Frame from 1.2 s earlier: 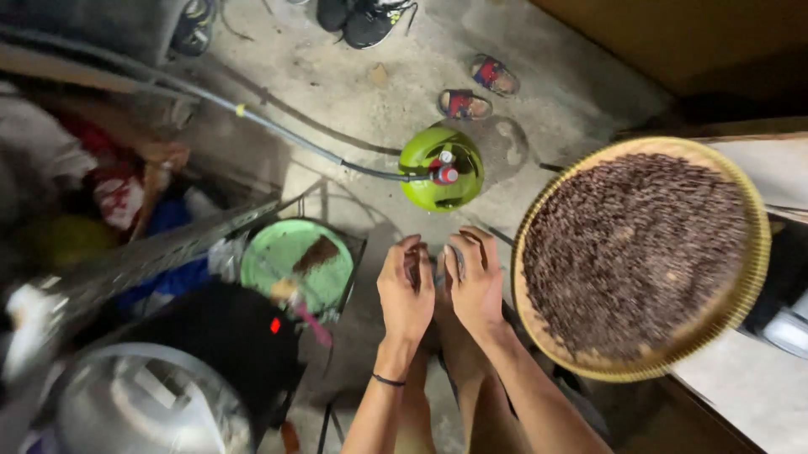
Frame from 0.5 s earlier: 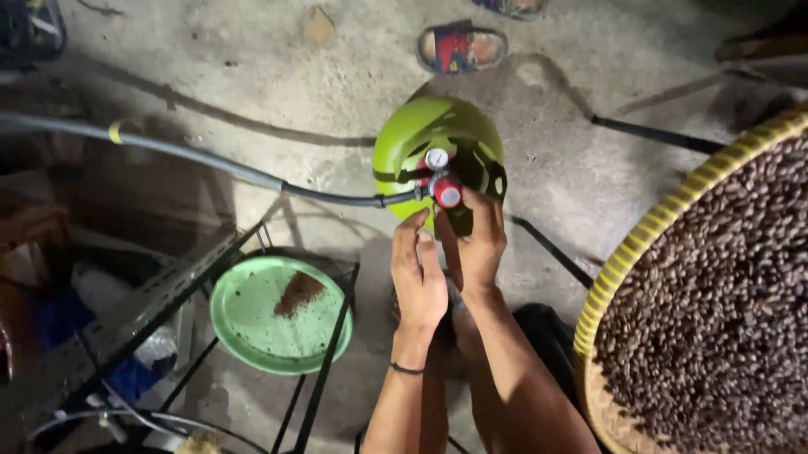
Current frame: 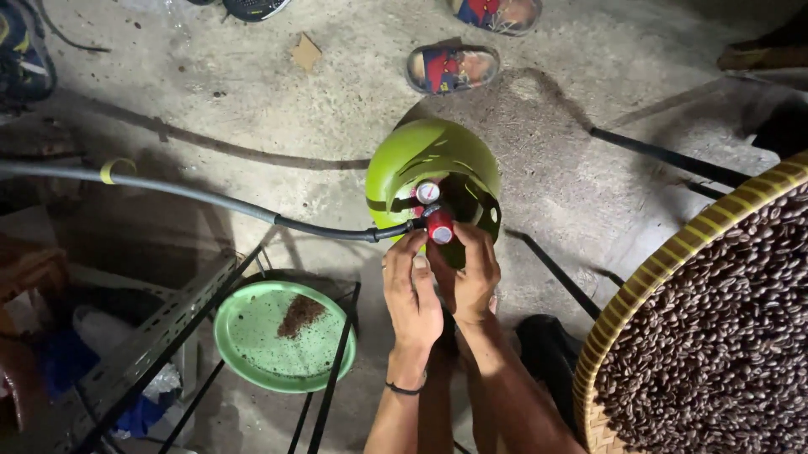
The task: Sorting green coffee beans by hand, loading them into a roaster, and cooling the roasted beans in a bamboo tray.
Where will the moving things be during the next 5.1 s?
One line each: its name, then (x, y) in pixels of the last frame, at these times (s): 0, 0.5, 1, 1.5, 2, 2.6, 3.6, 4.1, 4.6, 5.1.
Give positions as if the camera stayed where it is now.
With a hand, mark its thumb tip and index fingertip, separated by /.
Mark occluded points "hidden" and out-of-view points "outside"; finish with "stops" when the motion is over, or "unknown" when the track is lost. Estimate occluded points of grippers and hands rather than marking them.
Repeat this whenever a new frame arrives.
right hand: (433, 238)/(451, 226) (433, 236)/(450, 227) (434, 236)/(452, 229) (432, 236)/(452, 229) (431, 235)/(451, 228) (428, 258)/(460, 235) unknown

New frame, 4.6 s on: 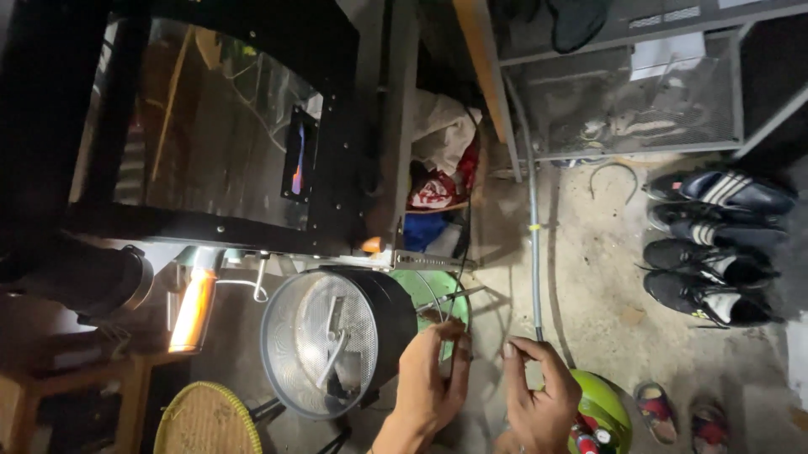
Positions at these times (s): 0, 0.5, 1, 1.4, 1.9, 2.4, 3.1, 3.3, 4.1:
left hand: (462, 344)/(461, 331) (524, 408)/(536, 397) (573, 448)/(598, 441) (576, 436)/(596, 439) (584, 437)/(598, 438) (583, 441)/(600, 440) (574, 435)/(590, 431) (563, 411)/(583, 404) (414, 342)/(420, 308)
right hand: (513, 345)/(514, 341) (552, 423)/(558, 422) outside (585, 447)/(600, 453) (585, 432)/(605, 448) (588, 436)/(605, 449) (583, 442)/outside (586, 448)/(594, 451) (477, 359)/(481, 344)

